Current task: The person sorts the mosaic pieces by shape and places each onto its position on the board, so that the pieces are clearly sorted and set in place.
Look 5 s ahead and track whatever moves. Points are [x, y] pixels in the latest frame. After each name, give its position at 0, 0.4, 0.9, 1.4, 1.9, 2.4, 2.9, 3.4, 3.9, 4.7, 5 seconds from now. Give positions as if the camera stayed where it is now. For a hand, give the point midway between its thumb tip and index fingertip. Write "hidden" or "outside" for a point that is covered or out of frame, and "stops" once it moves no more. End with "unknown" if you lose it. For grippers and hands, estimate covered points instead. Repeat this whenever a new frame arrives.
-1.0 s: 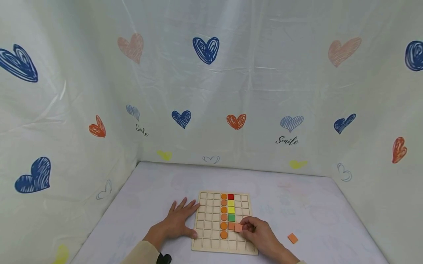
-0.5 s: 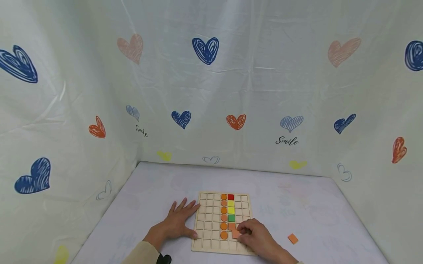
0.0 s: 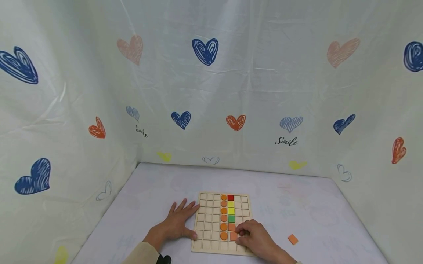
right hand: [233, 241] [233, 241] [232, 239] [233, 237] [237, 231] [244, 229] [263, 227] [282, 230] [285, 238] [295, 238] [294, 239]

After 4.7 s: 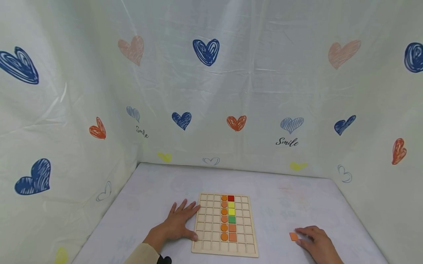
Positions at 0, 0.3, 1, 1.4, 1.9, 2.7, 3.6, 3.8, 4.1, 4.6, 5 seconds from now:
orange square tile: [294, 236] [294, 236] [291, 227] [282, 226] [271, 226] [255, 229] [237, 241] [235, 244] stops
right hand: [295, 239] [294, 240] [293, 230] [285, 228] [274, 230] [257, 233] [237, 246] [236, 249] stops

